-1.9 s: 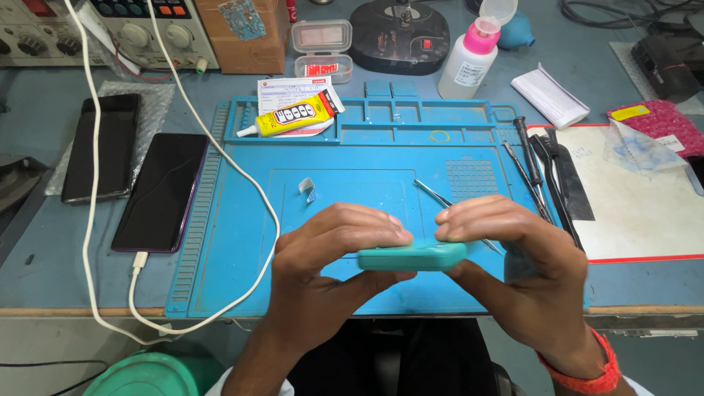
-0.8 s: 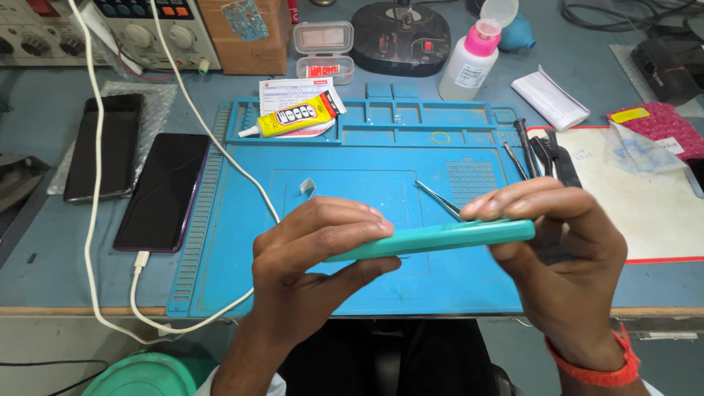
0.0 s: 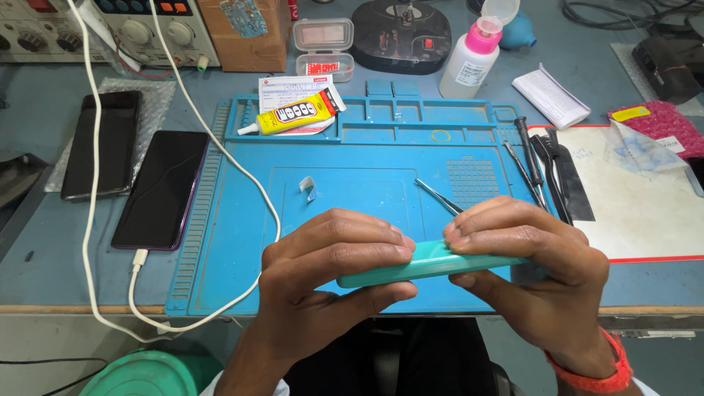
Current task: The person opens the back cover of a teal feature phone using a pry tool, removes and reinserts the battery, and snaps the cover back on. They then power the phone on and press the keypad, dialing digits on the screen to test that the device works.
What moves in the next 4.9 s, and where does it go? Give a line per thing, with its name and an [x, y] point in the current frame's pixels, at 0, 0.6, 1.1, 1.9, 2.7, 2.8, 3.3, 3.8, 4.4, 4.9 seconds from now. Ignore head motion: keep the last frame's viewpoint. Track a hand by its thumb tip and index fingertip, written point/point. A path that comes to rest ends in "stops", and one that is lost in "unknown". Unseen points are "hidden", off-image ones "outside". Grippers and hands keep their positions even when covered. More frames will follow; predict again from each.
teal feature phone: [429, 265] [429, 264] [438, 240] [416, 269] [392, 218] [376, 231] [398, 213] [404, 218] [403, 212] [409, 213]
left hand: [417, 294]/[406, 254] [416, 291]/[401, 248] [393, 260]/[377, 196] [421, 287]/[394, 223] [357, 213]/[327, 160] [352, 210]/[322, 159] [393, 245]/[373, 174] [405, 250]/[376, 175] [393, 248]/[379, 179] [400, 254]/[383, 182]
right hand: [447, 280]/[460, 245] [438, 281]/[453, 248] [470, 236]/[466, 222] [433, 277]/[441, 252] [439, 245]/[443, 190] [407, 267]/[397, 240] [425, 242]/[411, 219] [423, 245]/[413, 219] [432, 242]/[413, 207] [435, 233]/[412, 210]

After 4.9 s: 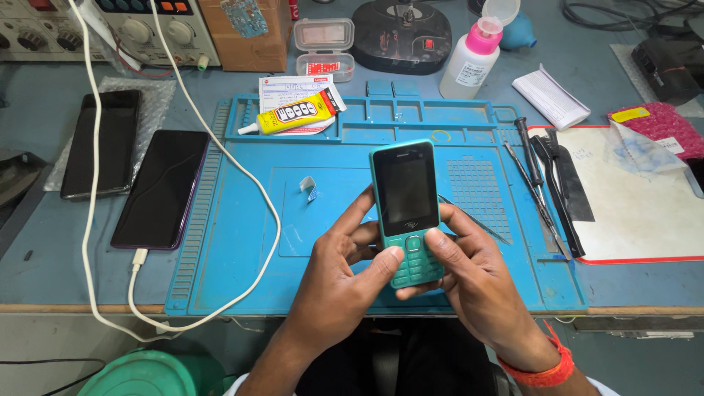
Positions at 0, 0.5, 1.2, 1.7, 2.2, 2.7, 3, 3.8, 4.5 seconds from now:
left hand: [400, 254]/[384, 182] [396, 254]/[378, 183] [394, 244]/[368, 178] [397, 249]/[381, 189] stops
right hand: [435, 234]/[412, 210] [430, 240]/[411, 201] [416, 233]/[402, 206] [422, 237]/[409, 212] [417, 234]/[406, 210] [418, 237]/[406, 205] [419, 236]/[408, 205] [423, 231]/[411, 195] [422, 232]/[410, 196]

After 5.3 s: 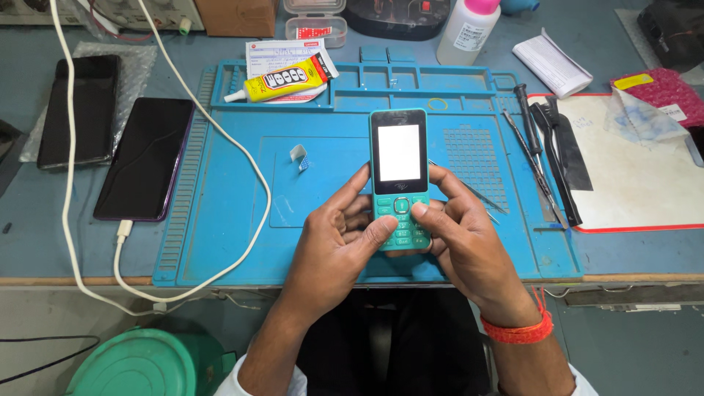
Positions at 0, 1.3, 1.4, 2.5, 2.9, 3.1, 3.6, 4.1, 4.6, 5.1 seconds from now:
teal feature phone: [400, 179] [384, 186] [383, 193] [382, 206] stops
metal tweezers: [466, 187] [466, 187] [466, 187] [426, 177] [424, 177] [427, 181] [427, 184] [427, 181] [427, 183] [485, 160]
small clear plastic box with hinged lid: [316, 30] [316, 30] [316, 30] [316, 30] [316, 30] [316, 30] [327, 23] [329, 29] [332, 28] [315, 22]
small clear plastic packet piece: [299, 157] [299, 157] [299, 157] [304, 123] hidden hidden hidden hidden hidden hidden
left hand: [396, 221]/[372, 161] [385, 219]/[349, 151] [384, 218]/[346, 147] [306, 130]/[303, 104] [313, 20]/[307, 12] [303, 19]/[314, 8] [324, 10]/outside [334, 51]/[329, 35] [333, 42]/[333, 25] [372, 169]/[371, 128]
right hand: [421, 205]/[410, 170] [395, 213]/[402, 158] [399, 223]/[409, 175] [426, 186]/[434, 180] [426, 186]/[432, 181] [425, 188]/[432, 182] [425, 190]/[432, 184] [425, 188]/[433, 183] [427, 191]/[434, 187] [483, 168]/[493, 162]

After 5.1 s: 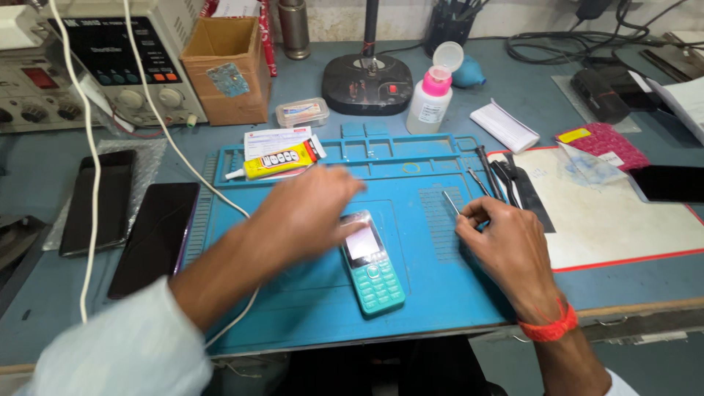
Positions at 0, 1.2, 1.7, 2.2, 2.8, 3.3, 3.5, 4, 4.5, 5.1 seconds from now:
teal feature phone: [370, 263] [375, 254] [377, 242] [383, 236] [383, 240] stops
metal tweezers: [459, 212] [504, 226] stops
left hand: [359, 229]/[355, 193] [371, 275]/[331, 222] [370, 259]/[356, 212] [375, 262]/[363, 218] [375, 265]/[365, 221] [375, 265]/[363, 220] [374, 266]/[362, 221] [372, 271]/[362, 221] [372, 277]/[355, 219] [373, 278]/[355, 220]
right hand: [458, 219]/[467, 213] [376, 285]/[390, 217] [392, 265]/[393, 228] [396, 260]/[396, 223] [395, 262]/[397, 226] [399, 264]/[400, 229] [400, 266]/[401, 228] [402, 267]/[403, 229] [389, 278]/[392, 229] [386, 277]/[389, 229]

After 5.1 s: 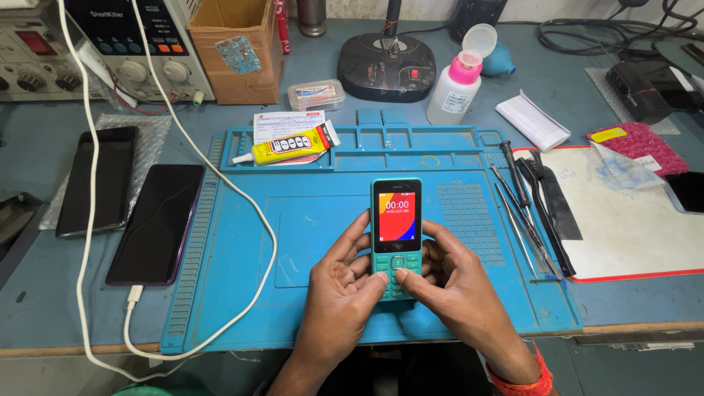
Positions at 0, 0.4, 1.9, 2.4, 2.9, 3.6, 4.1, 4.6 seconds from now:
right hand: [398, 276]/[402, 225] [397, 278]/[401, 229] [414, 265]/[411, 220] [408, 272]/[407, 218] [411, 266]/[406, 223] [402, 275]/[405, 224] [404, 273]/[407, 225] [412, 269]/[406, 221]

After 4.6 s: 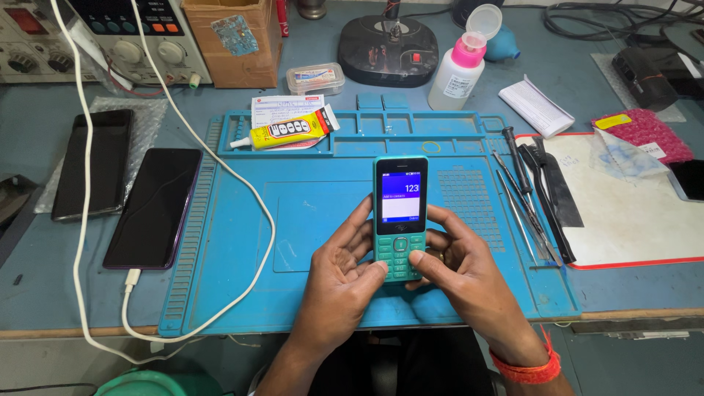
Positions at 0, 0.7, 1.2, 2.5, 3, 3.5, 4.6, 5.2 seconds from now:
right hand: [411, 255]/[406, 207] [401, 267]/[406, 208] [400, 265]/[407, 209] [409, 266]/[406, 208] [401, 269]/[410, 207] [409, 269]/[411, 205] [404, 277]/[409, 207] [407, 276]/[411, 205]

